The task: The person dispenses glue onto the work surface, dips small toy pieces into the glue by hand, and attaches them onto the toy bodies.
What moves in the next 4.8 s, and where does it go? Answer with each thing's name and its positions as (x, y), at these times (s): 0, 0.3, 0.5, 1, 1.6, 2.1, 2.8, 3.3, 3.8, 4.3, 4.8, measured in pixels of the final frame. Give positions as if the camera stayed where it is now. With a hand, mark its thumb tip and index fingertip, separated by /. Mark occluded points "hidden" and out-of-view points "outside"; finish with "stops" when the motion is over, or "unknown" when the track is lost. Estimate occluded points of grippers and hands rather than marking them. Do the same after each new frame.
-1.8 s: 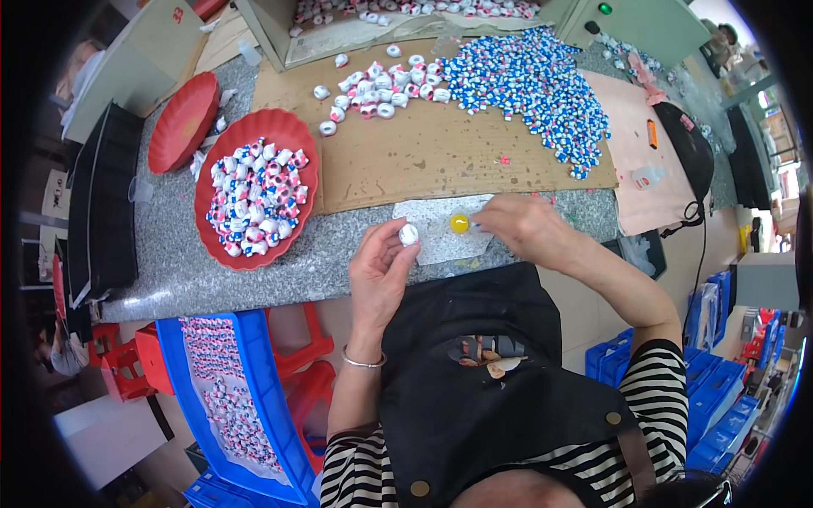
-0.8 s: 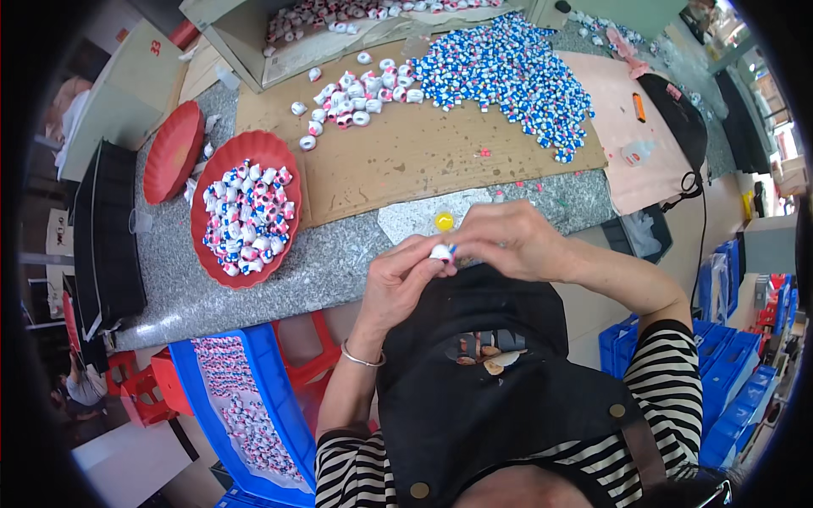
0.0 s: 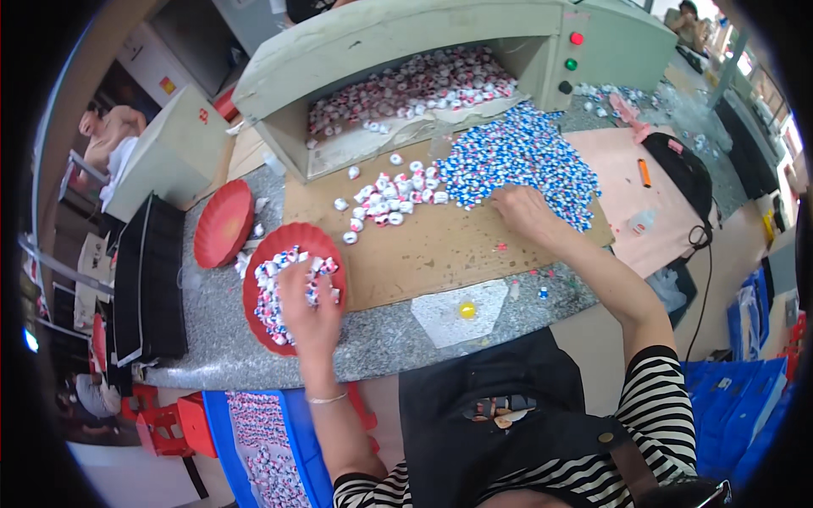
white and pink toy body: hidden hidden hidden (352, 175) (425, 330) (414, 338) (455, 326) (461, 336) hidden hidden hidden
small blue and white toy piece: hidden hidden (526, 241) (508, 271) (478, 316) (475, 317) (471, 318) (469, 337) hidden hidden hidden
left hand: (321, 281)/(309, 263) (402, 226)/(396, 219) (401, 226)/(399, 210) (343, 190)/(342, 139) (428, 341)/(424, 318) (415, 350)/(415, 327) (460, 336)/(450, 317) (459, 339)/(471, 327) (305, 315)/(290, 293) (377, 236)/(375, 223) (429, 320)/(430, 294)
right hand: (501, 207)/(498, 204) (509, 222)/(504, 215) (525, 249)/(525, 242) (540, 246)/(540, 240) (493, 317)/(483, 312) (490, 316)/(471, 310) (476, 320)/(470, 315) (477, 340)/(466, 328) (478, 219)/(470, 211) (474, 220)/(467, 213) (539, 247)/(533, 242)

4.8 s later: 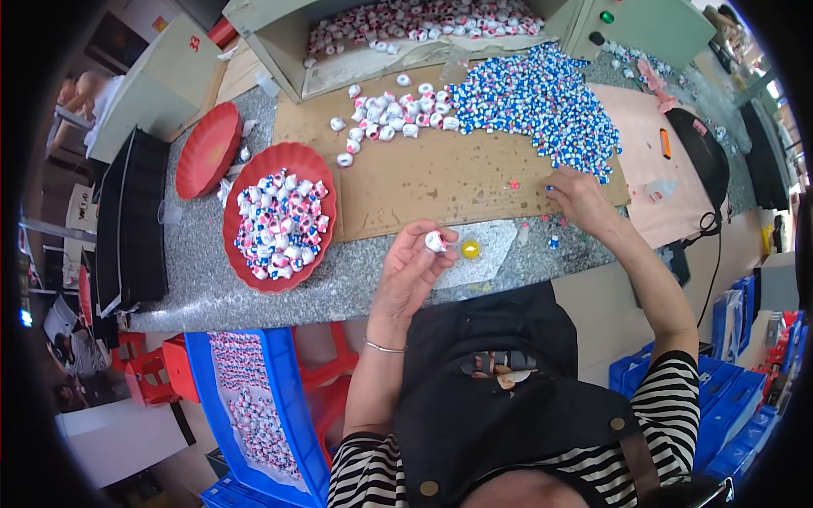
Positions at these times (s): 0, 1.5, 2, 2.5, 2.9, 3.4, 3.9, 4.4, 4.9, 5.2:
white and pink toy body: (436, 241) (443, 264) (460, 281) hidden hidden hidden hidden hidden hidden hidden
small blue and white toy piece: (550, 188) (469, 252) (470, 279) hidden hidden hidden hidden hidden hidden hidden
white and pink toy body: (344, 159) (344, 159) (344, 159) (344, 159) (361, 158) (385, 158) (417, 255) (453, 251) (443, 257) (442, 259)
small blue and white toy piece: hidden hidden hidden hidden hidden hidden (522, 167) (539, 185) stops
left hand: (429, 253)/(433, 225) (447, 275)/(440, 251) (458, 287)/(476, 269) (288, 213)/(276, 192) (344, 163)/(344, 154) (387, 172)/(381, 145) (412, 260)/(418, 239) (453, 269)/(449, 234) (445, 272)/(440, 243) (443, 275)/(441, 244)
right hand: (553, 192)/(548, 186) (480, 256)/(471, 250) (477, 285)/(465, 276) (523, 144)/(522, 141) (521, 152)/(517, 147) (496, 145)/(490, 141) (522, 173)/(517, 165) (542, 192)/(540, 183) stops

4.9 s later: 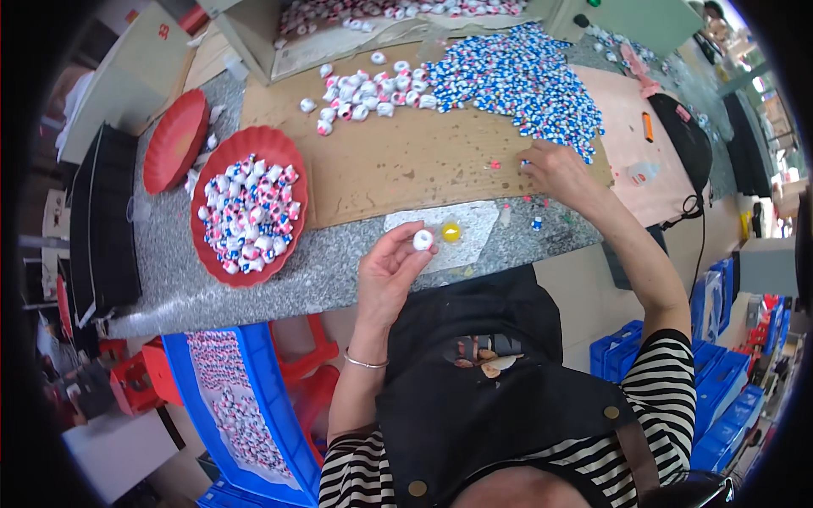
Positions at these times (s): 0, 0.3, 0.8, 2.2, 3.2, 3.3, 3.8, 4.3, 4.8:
small blue and white toy piece: (523, 163) (525, 161) (524, 175) (454, 239) hidden hidden hidden hidden hidden
white and pink toy body: (324, 127) (324, 127) (324, 127) (324, 127) (324, 127) (324, 127) (374, 171) (439, 231) (434, 241)
left hand: (425, 256)/(420, 225) (424, 259)/(421, 226) (419, 260)/(414, 230) (435, 259)/(429, 235) (264, 200)/(250, 176) (301, 169)/(296, 152) (331, 137)/(333, 122) (437, 240)/(437, 213) (437, 255)/(431, 223)
right hand: (528, 169)/(524, 160) (524, 166)/(523, 158) (533, 181)/(524, 171) (463, 243)/(456, 239) (490, 111)/(487, 109) (485, 111)/(482, 109) (499, 133)/(494, 123) (537, 183)/(534, 174) (538, 172)/(539, 169)

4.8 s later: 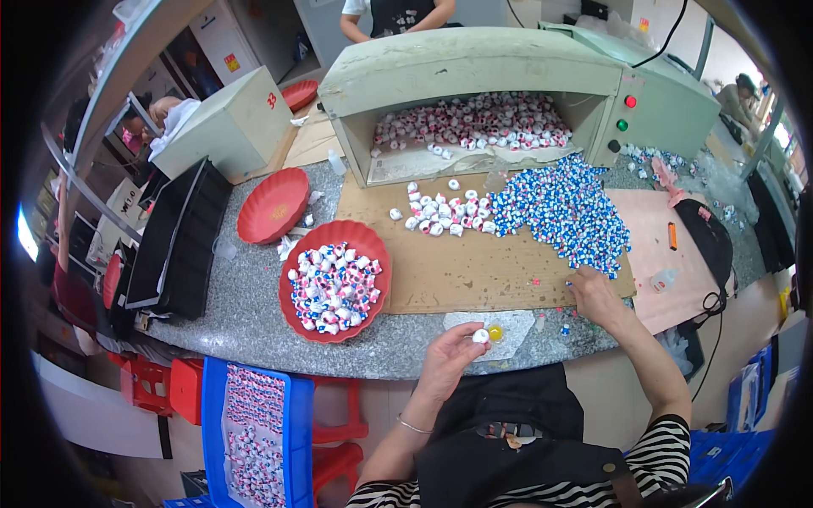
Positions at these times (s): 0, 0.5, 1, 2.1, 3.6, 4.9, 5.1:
white and pink toy body: (480, 337) (480, 341) (453, 334) (489, 350) hidden hidden hidden
small blue and white toy piece: (568, 282) (544, 303) (514, 328) (499, 344) hidden hidden hidden
small blue and white toy piece: hidden hidden hidden hidden (561, 290) (504, 338) (502, 338)
left hand: (480, 348)/(480, 324) (480, 351)/(479, 327) (456, 347)/(450, 325) (486, 358)/(493, 338) (435, 235)/(435, 224) (456, 355)/(455, 334) (451, 356)/(452, 333)
right hand: (572, 288)/(573, 285) (569, 294)/(573, 295) (522, 331)/(519, 323) (504, 350)/(496, 341) (566, 295)/(560, 290) (512, 341)/(506, 333) (509, 340)/(499, 333)

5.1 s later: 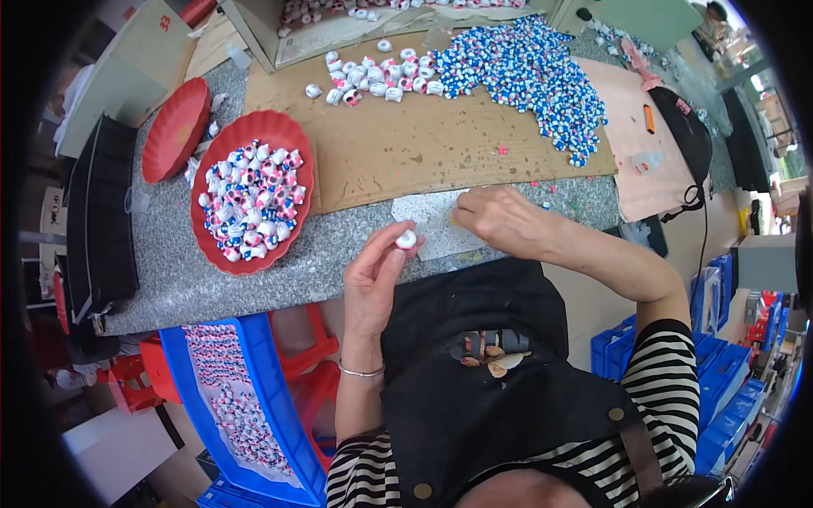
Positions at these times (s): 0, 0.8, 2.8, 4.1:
white and pink toy body: (405, 239) (437, 233) hidden hidden
left hand: (408, 254)/(404, 224) (442, 246)/(435, 223) (360, 108)/(353, 99) (416, 242)/(413, 213)
right hand: (477, 224)/(464, 216) (464, 228)/(459, 223) (528, 145)/(526, 137) (508, 178)/(505, 169)

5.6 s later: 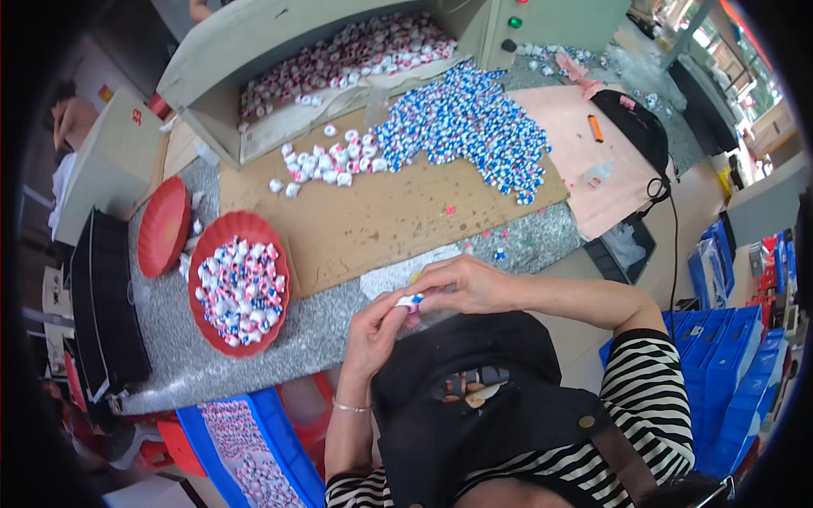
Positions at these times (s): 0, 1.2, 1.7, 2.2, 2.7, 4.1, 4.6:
white and pink toy body: hidden (374, 197) (382, 298) (382, 303) (420, 305) hidden hidden
small blue and white toy piece: hidden (485, 192) (429, 281) (419, 278) (426, 302) hidden hidden
white and pink toy body: hidden hidden hidden hidden hidden (364, 225) (378, 288)
small blue and white toy piece: hidden hidden hidden hidden hidden (471, 199) (437, 273)
left hand: (392, 309)/(401, 292) (371, 211)/(364, 189) (390, 311)/(376, 287) (390, 312)/(376, 294) (417, 308)/(426, 288) (360, 235)/(355, 205) (375, 297)/(367, 271)
right hand: (424, 300)/(412, 294) (488, 195)/(486, 188) (442, 282)/(432, 276) (438, 281)/(427, 278) (435, 305)/(421, 300) (477, 200)/(474, 197) (446, 271)/(439, 265)

